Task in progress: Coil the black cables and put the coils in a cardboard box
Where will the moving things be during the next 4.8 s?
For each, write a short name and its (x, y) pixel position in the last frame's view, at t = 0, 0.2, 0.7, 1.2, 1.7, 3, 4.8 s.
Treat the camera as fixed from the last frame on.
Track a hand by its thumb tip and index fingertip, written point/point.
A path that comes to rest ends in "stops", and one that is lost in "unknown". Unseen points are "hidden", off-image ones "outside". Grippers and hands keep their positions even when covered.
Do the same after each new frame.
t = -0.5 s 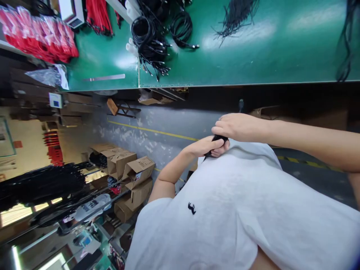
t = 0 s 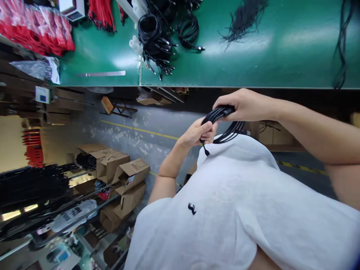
black cable: (223, 124) (213, 118) (207, 114) (218, 87) (214, 88) (223, 64) (209, 85)
left hand: (213, 118)/(209, 128) (195, 109)/(195, 122) (199, 108)/(198, 119) (212, 90)/(214, 102) (214, 92)/(213, 107) (220, 74)/(214, 72) (206, 87)/(207, 81)
right hand: (220, 121)/(220, 116) (227, 112)/(220, 111) (214, 103)/(213, 102) (215, 85)/(210, 93) unknown

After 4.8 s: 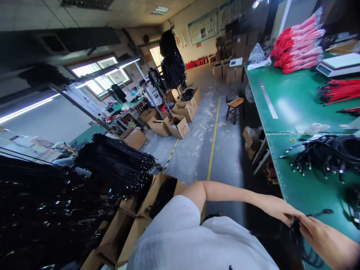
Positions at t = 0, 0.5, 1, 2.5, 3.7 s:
black cable: (300, 234) (306, 238) (332, 269) outside outside
left hand: (293, 226)/(304, 228) (302, 238)/(308, 232) outside (350, 237)/(340, 239) (308, 249)/(304, 246)

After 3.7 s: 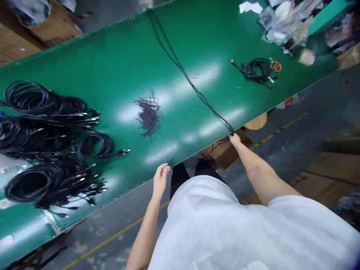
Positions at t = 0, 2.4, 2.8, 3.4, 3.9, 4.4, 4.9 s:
black cable: (194, 86) (202, 181) (194, 184) (217, 219) (185, 218) (221, 236) (173, 259)
left hand: (166, 167)/(166, 164) (195, 227)/(196, 220) (183, 213)/(190, 212) (226, 213)/(228, 212) (164, 242)/(177, 231) (225, 230)/(230, 220) outside/(146, 268)
right hand: (225, 134)/(227, 134) (212, 143)/(210, 141) (223, 154)/(230, 153) (218, 206)/(216, 199) (221, 153)/(216, 152) (211, 201)/(208, 198) (221, 171)/(215, 167)

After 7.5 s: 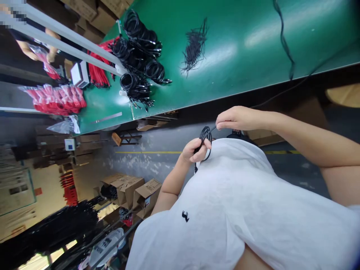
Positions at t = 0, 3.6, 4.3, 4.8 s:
black cable: (205, 141) (186, 128) (190, 128) (183, 137)
left hand: (202, 133)/(208, 146) (177, 124)/(180, 133) (172, 121)/(178, 125) (192, 141)/(201, 143)

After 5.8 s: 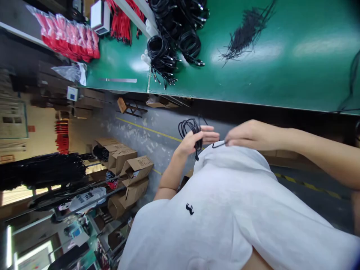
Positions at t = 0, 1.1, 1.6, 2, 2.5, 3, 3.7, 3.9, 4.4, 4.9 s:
black cable: (191, 133) (191, 138) (188, 136) (214, 142) (215, 126) (204, 122) (220, 138) (218, 134) (213, 117) (213, 115)
left hand: (204, 132)/(210, 128) (175, 129)/(183, 124) (192, 136)/(197, 140) (229, 157)/(229, 159) (218, 133)/(219, 141) (196, 107)/(202, 120) (214, 125)/(219, 138) (214, 125)/(222, 141) (213, 112)/(212, 125) (212, 117)/(213, 126)
right hand: (229, 144)/(229, 148) (268, 110)/(267, 105) (278, 115)/(278, 107) (219, 139)/(207, 124) (215, 121)/(214, 124) (213, 129)/(209, 139) (212, 121)/(203, 118) (211, 124)/(205, 124) (214, 104)/(217, 109) (212, 115)/(220, 120)

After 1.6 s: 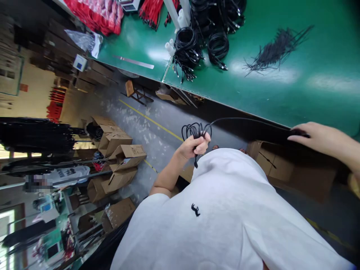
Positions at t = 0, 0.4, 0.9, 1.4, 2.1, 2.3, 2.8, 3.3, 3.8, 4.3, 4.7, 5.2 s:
black cable: (196, 135) (226, 147) (231, 131) (218, 124) (233, 144) (233, 140) (233, 121) (229, 120) (232, 135) (227, 121) (220, 124) (226, 131)
left hand: (205, 135)/(208, 140) (242, 165)/(239, 168) (239, 137)/(233, 146) (216, 107)/(219, 121) (235, 129)/(235, 144) (235, 129)/(236, 147) (240, 115)/(231, 129) (234, 121)/(228, 130) (227, 117)/(227, 136) (222, 111)/(219, 121) (215, 110)/(218, 120) (209, 115)/(214, 128)
right hand: (288, 136)/(289, 129) (229, 145)/(222, 127) (229, 127)/(226, 129) (225, 134)/(217, 143) (227, 126)/(219, 121) (226, 129)/(219, 127) (234, 109)/(235, 115) (226, 120)/(232, 128) (232, 119)/(222, 115) (227, 115)/(231, 122) (227, 120)/(227, 126) (226, 124)/(224, 117)

